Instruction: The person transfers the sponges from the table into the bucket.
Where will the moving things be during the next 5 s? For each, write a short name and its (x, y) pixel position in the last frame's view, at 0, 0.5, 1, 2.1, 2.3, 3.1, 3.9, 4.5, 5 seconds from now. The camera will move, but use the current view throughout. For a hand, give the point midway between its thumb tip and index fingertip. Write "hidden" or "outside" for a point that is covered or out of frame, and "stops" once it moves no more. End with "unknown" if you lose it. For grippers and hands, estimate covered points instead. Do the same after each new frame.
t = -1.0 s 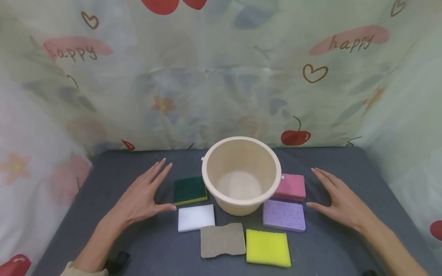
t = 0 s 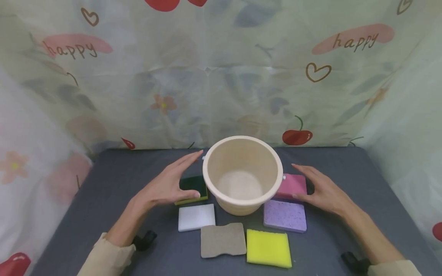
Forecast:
pink sponge: (291, 186) (291, 187) (297, 182) (309, 163) (312, 158) (289, 150) (257, 154) (244, 162) (238, 166)
left hand: (204, 172) (212, 168) (215, 168) stops
right hand: (288, 180) (283, 183) (289, 181) (305, 163) (307, 160) (288, 150) (258, 153) (245, 160) (242, 163)

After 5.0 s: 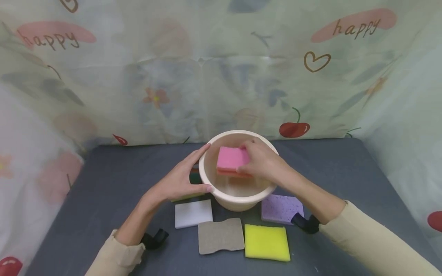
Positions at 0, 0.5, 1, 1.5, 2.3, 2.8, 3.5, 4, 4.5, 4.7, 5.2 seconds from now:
pink sponge: (235, 162) (235, 169) (237, 180) stops
purple sponge: (282, 209) (282, 209) (282, 209) (282, 209) (282, 209) (282, 209) (282, 209) (283, 210) (293, 205) (298, 204) (313, 202)
right hand: (239, 159) (242, 170) (236, 162) (241, 158) (280, 163) (290, 177) (283, 201) (280, 206) (289, 202) (294, 201) (309, 200)

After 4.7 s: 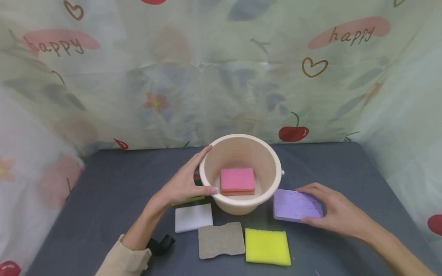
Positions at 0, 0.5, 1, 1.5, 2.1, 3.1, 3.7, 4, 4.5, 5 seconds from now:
purple sponge: (298, 206) (313, 204) (318, 192) (298, 170) (272, 162) (242, 165) (234, 170) (233, 175) (234, 183) (238, 190)
right hand: (294, 203) (308, 202) (316, 192) (297, 171) (271, 162) (243, 165) (236, 170) (234, 174) (237, 182) (234, 180)

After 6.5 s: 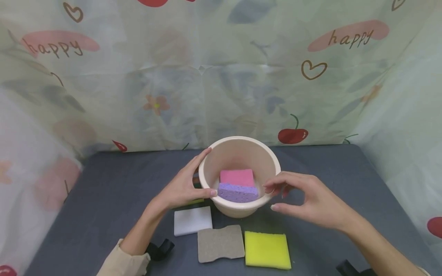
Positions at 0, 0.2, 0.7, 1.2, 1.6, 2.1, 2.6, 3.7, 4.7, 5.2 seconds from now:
yellow sponge: (267, 250) (267, 250) (267, 250) (267, 250) (267, 250) (266, 250) (267, 249) (271, 246) (272, 204) (264, 185)
right hand: (266, 196) (270, 206) (271, 223) (265, 235) (261, 240) (258, 246) (257, 245) (262, 240) (263, 202) (256, 183)

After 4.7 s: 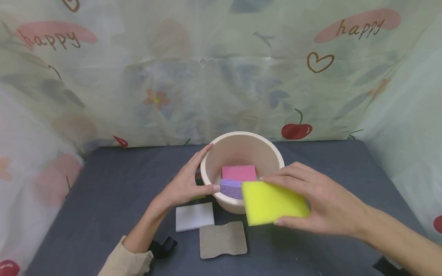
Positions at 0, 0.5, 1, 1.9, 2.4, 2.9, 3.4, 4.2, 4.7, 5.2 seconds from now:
yellow sponge: (276, 202) (268, 182) (255, 167) (242, 161) (235, 163) (236, 164) (241, 170) stops
left hand: (217, 163) (217, 163) (217, 163) (217, 163) (217, 163) (218, 163) (217, 163) (201, 169) (186, 180) (186, 186)
right hand: (267, 200) (259, 180) (247, 169) (239, 159) (233, 161) (232, 162) (233, 160) (251, 155) (269, 156) (275, 158)

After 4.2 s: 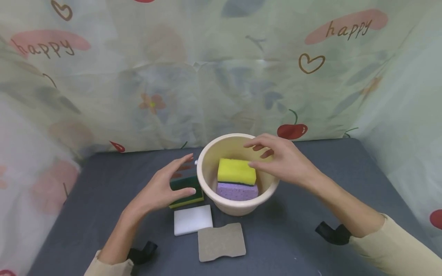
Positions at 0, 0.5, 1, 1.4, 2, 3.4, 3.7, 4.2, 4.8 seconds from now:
green and yellow scouring sponge: (186, 191) (186, 191) (185, 192) (184, 192) (185, 190) (170, 165) (169, 159) (182, 161) (206, 163)
left hand: (197, 171) (183, 183) (183, 189) (186, 189) (188, 187) (169, 162) (169, 157) (184, 159) (206, 160)
right hand: (246, 156) (263, 156) (270, 158) stops

